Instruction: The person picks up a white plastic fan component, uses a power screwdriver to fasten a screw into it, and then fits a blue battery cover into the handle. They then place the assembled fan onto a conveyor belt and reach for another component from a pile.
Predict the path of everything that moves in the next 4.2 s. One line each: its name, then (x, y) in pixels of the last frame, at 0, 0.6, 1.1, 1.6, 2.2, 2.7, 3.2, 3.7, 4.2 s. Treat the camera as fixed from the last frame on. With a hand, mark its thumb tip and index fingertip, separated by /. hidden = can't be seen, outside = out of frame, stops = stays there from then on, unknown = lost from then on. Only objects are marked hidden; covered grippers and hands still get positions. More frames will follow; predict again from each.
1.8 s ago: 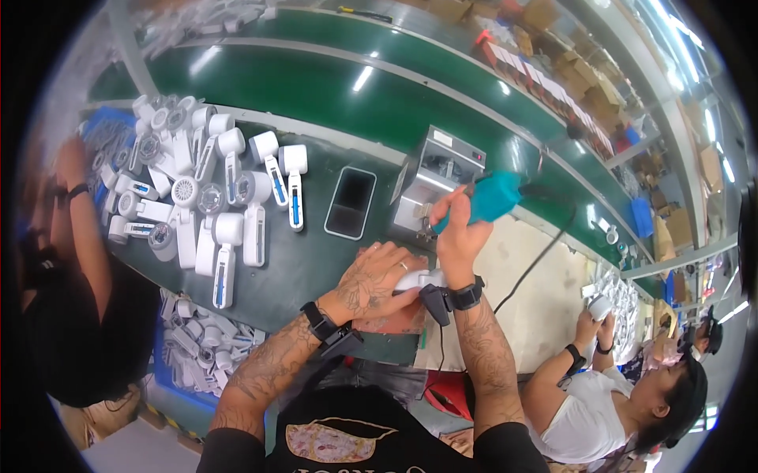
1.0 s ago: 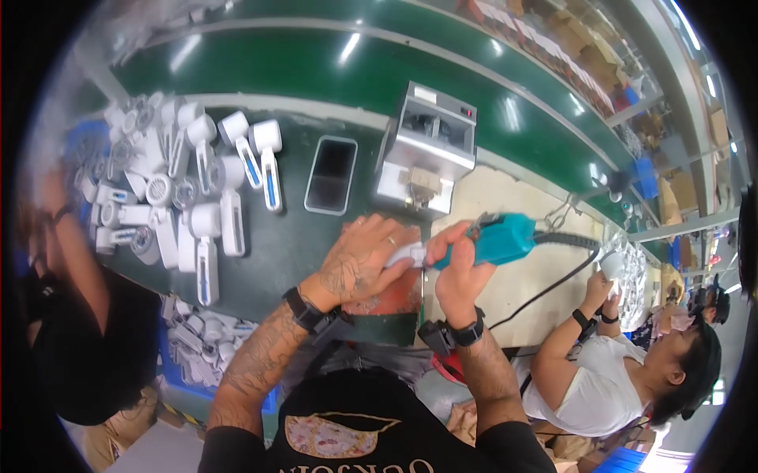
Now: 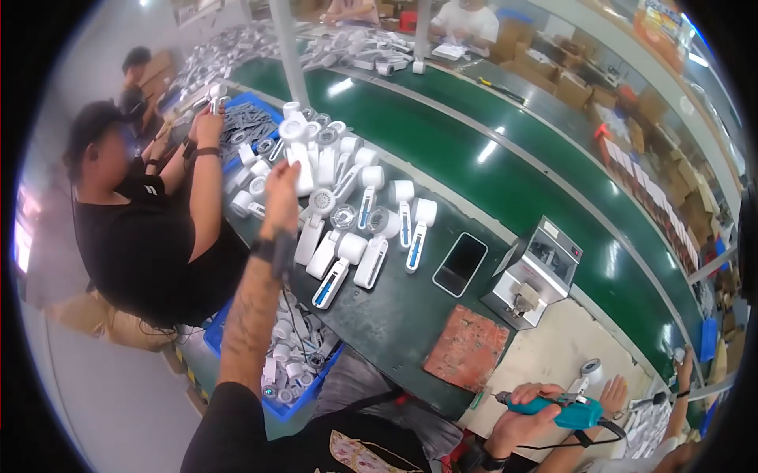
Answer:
teal power screwdriver: (566, 412) (566, 440) (572, 441) (576, 395) (583, 370) (575, 402) (578, 336) stops
white handheld fan: (585, 377) (585, 377) (580, 374) (512, 357) (508, 359) (496, 351) (475, 372) stops
left hand: (302, 165)/(300, 160) (572, 382)/(572, 364) (575, 381)/(575, 365) (505, 362)/(511, 350) (496, 358)/(505, 348) (479, 369)/(487, 356) (465, 369)/(483, 373) (466, 368)/(490, 372) (465, 366)/(490, 373)
right hand: (562, 411)/(547, 389) (531, 435)/(532, 414) (537, 433)/(547, 419) (554, 391)/(553, 377) (571, 376)/(559, 352) (534, 420)/(562, 410) (465, 398)/(492, 373) (479, 410)/(519, 389) (479, 414)/(503, 388)

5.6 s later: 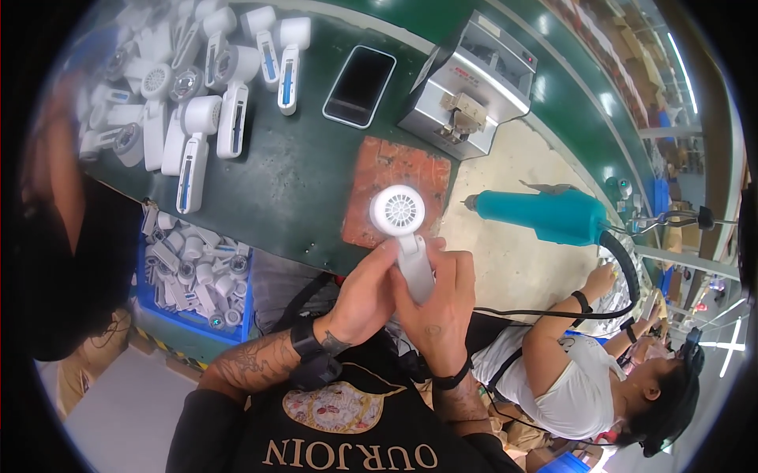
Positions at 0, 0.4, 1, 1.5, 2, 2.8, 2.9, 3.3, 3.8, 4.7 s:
teal power screwdriver: (545, 214) (545, 214) (545, 214) (578, 217) (625, 268) (568, 85) (568, 100) (578, 146) (565, 144) (589, 183)
white handheld fan: (407, 241) (375, 234) (369, 218) (404, 208) (444, 212) (434, 196) stops
left hand: (392, 238)/(430, 236) (384, 244)/(400, 219) (377, 225)/(387, 198) (397, 222)/(402, 188) (433, 220)/(438, 194) (428, 213)/(443, 173) (426, 211)/(442, 174) (428, 213)/(444, 177) (429, 209)/(443, 171) (427, 206)/(444, 173)
right hand: (405, 275)/(432, 253) (393, 295)/(432, 265) (405, 286)/(416, 267) (514, 200)/(537, 179) (586, 270)/(559, 232) (521, 86)/(498, 87) (528, 104)/(501, 103) (531, 156)/(501, 141) (519, 149)/(494, 151) (545, 191)/(512, 166)

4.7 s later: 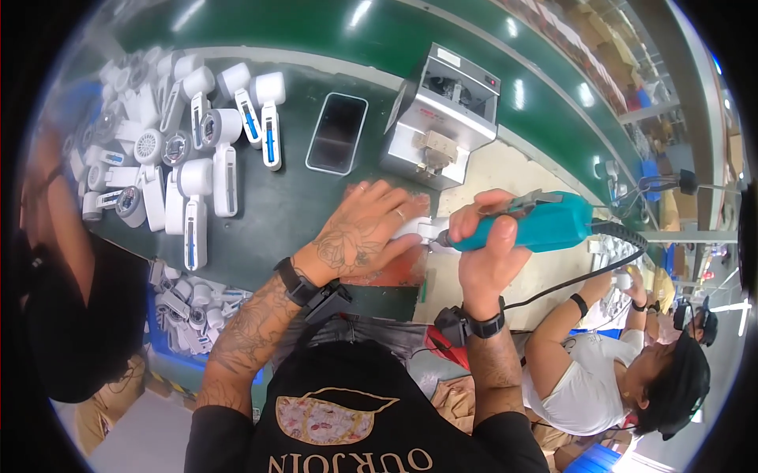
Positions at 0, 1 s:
teal power screwdriver: (531, 225) (525, 251)
white handheld fan: (422, 229) (420, 245)
left hand: (412, 240)/(424, 208) (406, 258)/(419, 229)
right hand: (510, 219)/(481, 196) (516, 257)/(490, 232)

